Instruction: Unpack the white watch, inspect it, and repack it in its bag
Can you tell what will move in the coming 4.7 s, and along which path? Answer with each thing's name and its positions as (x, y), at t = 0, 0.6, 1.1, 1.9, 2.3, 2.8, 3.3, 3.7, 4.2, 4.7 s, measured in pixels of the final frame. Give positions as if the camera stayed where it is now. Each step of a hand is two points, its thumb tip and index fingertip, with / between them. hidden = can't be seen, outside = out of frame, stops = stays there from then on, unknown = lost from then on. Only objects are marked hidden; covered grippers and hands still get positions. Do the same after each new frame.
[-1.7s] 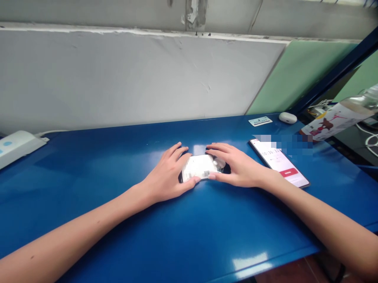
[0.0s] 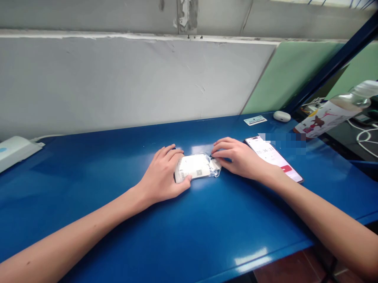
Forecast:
white wristwatch: hidden hidden hidden hidden hidden hidden hidden hidden (222, 147) (214, 156)
left hand: (188, 177)/(186, 161) (191, 176)/(191, 159) (191, 175)/(193, 161) (190, 174)/(189, 154) (190, 174)/(188, 153) (189, 174)/(187, 153) (192, 178)/(189, 155) (192, 179)/(188, 156) (191, 178)/(188, 157) (196, 173)/(198, 147)
right hand: (217, 158)/(210, 161) (209, 168)/(205, 162) (208, 169)/(201, 165) (208, 166)/(202, 158) (212, 164)/(206, 159) (218, 164)/(212, 156) (209, 170)/(204, 160) (209, 170)/(203, 161) (225, 152)/(220, 142) (211, 162)/(210, 153)

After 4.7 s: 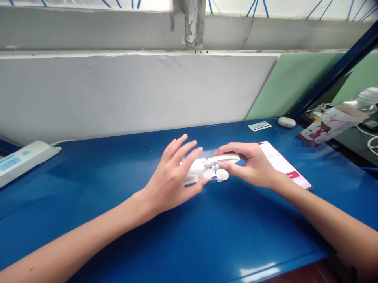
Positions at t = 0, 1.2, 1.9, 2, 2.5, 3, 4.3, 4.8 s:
white wristwatch: (221, 160) (199, 151) (195, 148) (195, 146) (195, 146) (199, 148) (198, 138) (196, 144)
left hand: (204, 176)/(205, 151) (210, 168)/(219, 178) (204, 164)/(216, 172) (204, 165)/(215, 173) (202, 164)/(213, 173) (208, 162)/(218, 174) (206, 159)/(208, 151) (210, 163)/(216, 170)
right hand: (218, 165)/(217, 157) (199, 135)/(181, 140) (194, 130)/(175, 139) (195, 128)/(175, 137) (197, 130)/(178, 136) (189, 134)/(177, 140) (195, 126)/(192, 130) (188, 133)/(182, 135)

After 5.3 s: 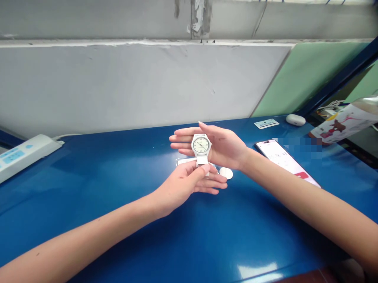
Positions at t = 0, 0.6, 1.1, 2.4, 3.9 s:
white wristwatch: (201, 148) (202, 147) (195, 137) (222, 160) hidden
left hand: (218, 164)/(220, 174) (212, 160)/(218, 170) (193, 149)/(195, 146) (204, 176)/(203, 158) (202, 176)/(203, 159)
right hand: (196, 122)/(178, 134) (200, 116)/(179, 134) (210, 128)/(199, 123) (229, 166)/(225, 158) (222, 172)/(210, 168)

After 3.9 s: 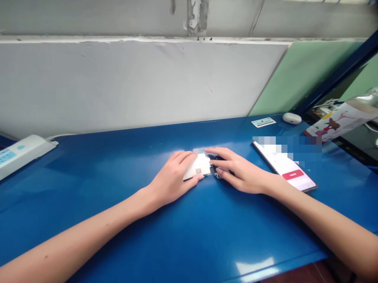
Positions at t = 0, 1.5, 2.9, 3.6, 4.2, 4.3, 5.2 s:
clear plastic bag with white label and round tag: (197, 166) (197, 166) (198, 168) (198, 167) (208, 157) (210, 155) (215, 170)
white wristwatch: hidden hidden hidden hidden (210, 154) (212, 152) (215, 164)
left hand: (200, 175)/(200, 158) (200, 177)/(199, 156) (201, 178)/(202, 159) (202, 177)/(204, 157) (197, 172)/(203, 154) (197, 173)/(201, 153) (204, 195)/(199, 145)
right hand: (220, 171)/(207, 167) (215, 172)/(208, 162) (212, 172)/(204, 170) (217, 162)/(202, 154) (229, 149)/(220, 150) (232, 146)/(225, 147) (219, 149)/(218, 155)

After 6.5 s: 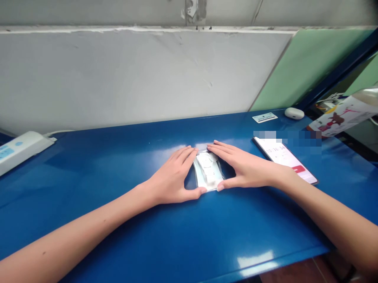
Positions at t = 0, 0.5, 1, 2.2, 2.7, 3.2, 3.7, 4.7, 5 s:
clear plastic bag with white label and round tag: (208, 170) (208, 168) (208, 168) (208, 167) (204, 162) (202, 161) (203, 161) (202, 163) (202, 165)
left hand: (204, 191)/(201, 152) (202, 187)/(196, 151) (206, 191)/(196, 149) (205, 191)/(194, 148) (197, 169)/(193, 148) (193, 176)/(193, 152) (193, 176)/(194, 152) (195, 180)/(192, 154) (196, 182)/(192, 155)
right hand: (220, 191)/(206, 149) (222, 189)/(209, 145) (224, 190)/(212, 144) (224, 188)/(212, 141) (219, 163)/(214, 144) (221, 169)/(213, 145) (223, 173)/(213, 141) (223, 176)/(211, 148) (225, 181)/(211, 149)

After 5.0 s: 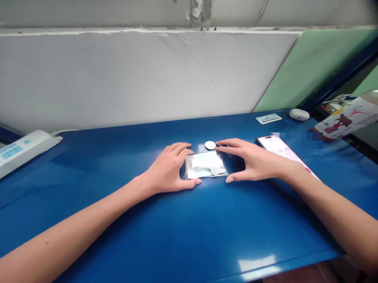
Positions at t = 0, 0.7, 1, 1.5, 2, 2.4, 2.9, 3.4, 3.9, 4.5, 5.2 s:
clear plastic bag with white label and round tag: (206, 165) (206, 157) (207, 158) (205, 165) (205, 164) (205, 164) (206, 165) (206, 166) (205, 164) (203, 165) (202, 164)
left hand: (199, 182)/(195, 156) (192, 160)/(196, 155) (194, 167)/(194, 142) (199, 179)/(195, 158) (200, 176)/(192, 153) (201, 182)/(195, 153) (199, 175)/(197, 157) (198, 177)/(197, 159) (196, 175)/(196, 155) (199, 178)/(200, 156) (196, 176)/(197, 155)
right hand: (228, 181)/(215, 149) (227, 155)/(218, 153) (223, 153)/(219, 148) (224, 173)/(215, 148) (225, 180)/(215, 147) (224, 179)/(215, 146) (218, 162)/(209, 151) (226, 161)/(209, 148) (225, 158)/(216, 157) (219, 168)/(214, 162) (222, 164)/(216, 157)

